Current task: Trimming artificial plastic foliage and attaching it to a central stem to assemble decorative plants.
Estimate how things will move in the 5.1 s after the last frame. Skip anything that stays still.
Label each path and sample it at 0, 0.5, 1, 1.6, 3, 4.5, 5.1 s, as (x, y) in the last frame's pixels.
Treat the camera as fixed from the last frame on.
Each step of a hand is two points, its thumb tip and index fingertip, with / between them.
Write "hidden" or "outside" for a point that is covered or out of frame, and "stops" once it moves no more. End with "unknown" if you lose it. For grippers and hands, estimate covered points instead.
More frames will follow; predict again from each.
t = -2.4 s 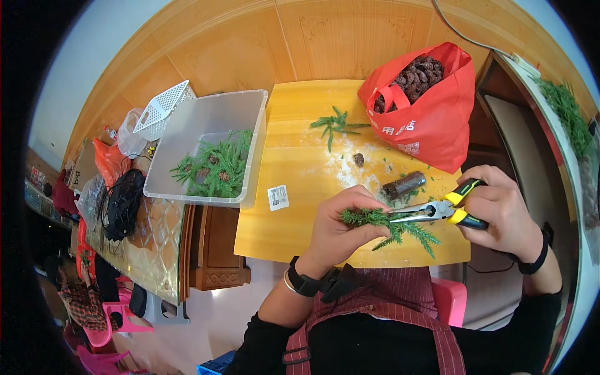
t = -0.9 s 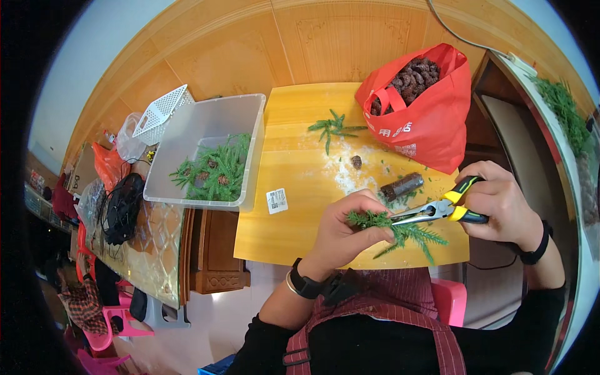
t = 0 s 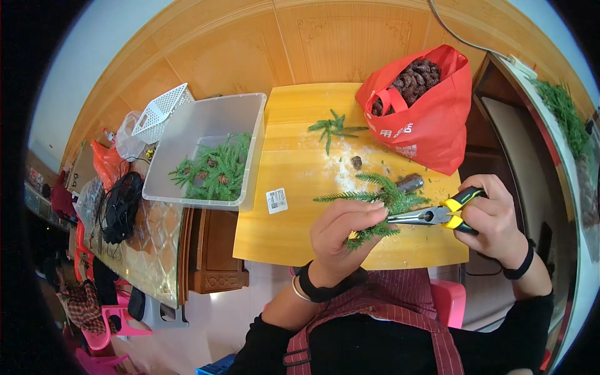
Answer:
yellow and black needle-nose pliers: (442, 216) (436, 209) (436, 206) (462, 195) (442, 195) stops
green artificial sprig with pine cone: (382, 207) (380, 211) (381, 210) (253, 159) (333, 173) hidden hidden
left hand: (388, 228)/(380, 216) (382, 219)/(373, 203) (377, 213)/(375, 200) (243, 169)/(245, 152) (317, 190)/(309, 168) (335, 126)/(341, 124) (342, 137)/(335, 125)
right hand: (463, 225)/(473, 218) (453, 238)/(467, 228) (452, 228)/(465, 222) (466, 209)/(473, 212) (335, 195)/(340, 144) (421, 210)/(423, 220) (420, 224)/(421, 217)

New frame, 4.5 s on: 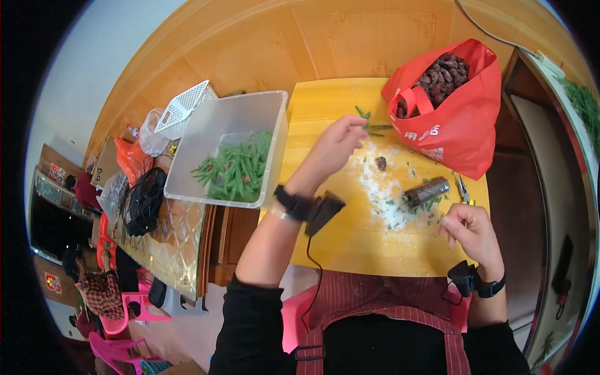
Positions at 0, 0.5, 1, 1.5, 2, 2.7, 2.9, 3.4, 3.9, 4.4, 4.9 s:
yellow and black needle-nose pliers: (465, 197) (465, 197) (465, 197) (465, 197) (465, 197) (465, 197) (465, 197) (465, 197) (465, 197) (476, 208) (454, 240)
green artificial pine sprig: (368, 125) (370, 126) (369, 174) (378, 187) (383, 192) (388, 199) (388, 200) (393, 208) (403, 220) (395, 217) (393, 226)
left hand: (358, 127)/(366, 125) (368, 135)/(360, 122) (365, 176)/(383, 178) (382, 190)/(373, 179) (380, 193)/(382, 181) (388, 206)/(384, 181) (387, 208)/(389, 189) (397, 215)/(392, 200) (404, 224)/(401, 211) (399, 228)/(395, 211) (391, 239)/(387, 222)
right hand: (444, 220)/(445, 231) (441, 235)/(444, 227) (397, 189)/(399, 162) (398, 198)/(400, 183) (405, 199)/(409, 183) (406, 206)/(410, 193) (408, 207)/(411, 198) (408, 214)/(415, 210) (464, 230)/(476, 201) (484, 226)/(483, 219) (464, 273)/(468, 259)

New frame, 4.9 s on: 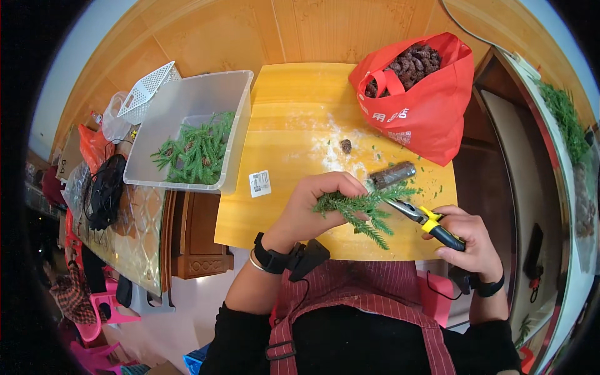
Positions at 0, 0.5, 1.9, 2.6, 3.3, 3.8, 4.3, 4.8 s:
yellow and black needle-nose pliers: (427, 220) (429, 227) (427, 225) (441, 218) (439, 220) (439, 222) (445, 226) (446, 226)
green artificial pine sprig: (361, 206) (357, 221) (354, 230) (365, 230) (364, 227) (364, 223) (361, 238) (360, 236)
left hand: (359, 221)/(355, 202) (360, 234)/(352, 221) (359, 235)/(356, 228) (360, 224)/(360, 219) (367, 228)/(367, 218) (369, 230)/(367, 219) (369, 241)/(366, 232) (370, 236)/(366, 229)
right hand: (437, 254)/(440, 241) (442, 258)/(454, 243) (450, 254)/(460, 239) (460, 234)/(477, 229) (446, 248)/(458, 238) (442, 260)/(449, 244) (441, 253)/(449, 243) (441, 253)/(451, 245)

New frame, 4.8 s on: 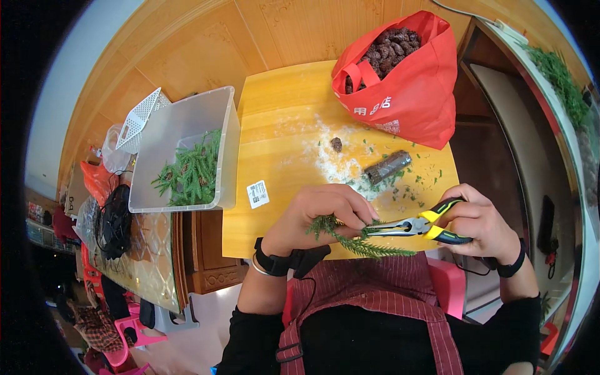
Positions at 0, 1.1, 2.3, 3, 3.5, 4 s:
yellow and black needle-nose pliers: (424, 225) (406, 215) (396, 219) (429, 183) (415, 212) (419, 210)
green artificial pine sprig: (351, 237) (360, 203) (355, 217) (351, 202) stops
left hand: (361, 236)/(355, 229) (362, 218)/(361, 195) (360, 234)/(345, 217) (356, 218)/(347, 198) stops
right hand: (442, 243)/(451, 234) (426, 250)/(416, 239) (418, 239)/(429, 223) (426, 224)/(440, 210) (430, 240)/(441, 229) (441, 228)/(451, 223)

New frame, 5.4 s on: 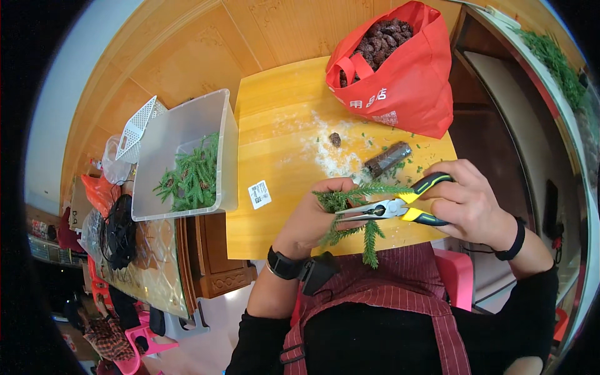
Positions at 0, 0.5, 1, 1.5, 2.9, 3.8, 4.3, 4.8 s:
yellow and black needle-nose pliers: (398, 207) (392, 204) (385, 201) (424, 191) (430, 206) (413, 218) stops
green artificial pine sprig: (356, 208) (354, 207) (347, 209) (351, 194) (348, 193) (352, 196) stops
left hand: (361, 220)/(358, 195) (358, 218)/(352, 182) (350, 216)/(350, 186) (349, 205)/(348, 175) (339, 203)/(341, 175) (346, 213)/(343, 170) (349, 211)/(349, 172) (351, 214)/(351, 172)
right hand: (433, 221)/(436, 208) (435, 213)/(435, 203) (426, 210)/(424, 201) (434, 228)/(442, 212) (444, 225)/(434, 222) (437, 238)/(430, 237) (439, 238)/(426, 239) (436, 239)/(433, 238)

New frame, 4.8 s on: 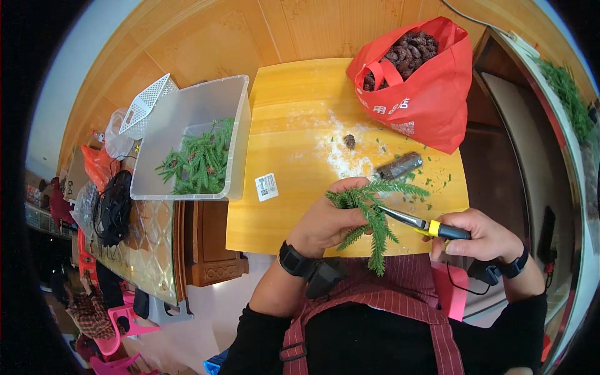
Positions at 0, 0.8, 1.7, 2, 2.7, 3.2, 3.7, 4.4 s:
yellow and black needle-nose pliers: (427, 227) (421, 230) (424, 221) (448, 198) (441, 186) (446, 178) stops
green artificial pine sprig: (368, 202) (366, 199) (366, 200) (358, 188) (330, 181) (339, 153) stops
left hand: (365, 218)/(368, 176) (358, 212)/(360, 171) (359, 216)/(361, 179) (353, 195)/(353, 172) (303, 178)/(290, 144) (371, 176)/(367, 174) (357, 179)/(354, 178) (356, 170)/(348, 169)
right hand: (445, 250)/(440, 249) (444, 246)/(428, 250) (445, 245)/(439, 240) (460, 222)/(459, 221) (446, 213)/(451, 203) (416, 199)/(421, 189) (414, 198)/(417, 189) (413, 188)/(410, 181)

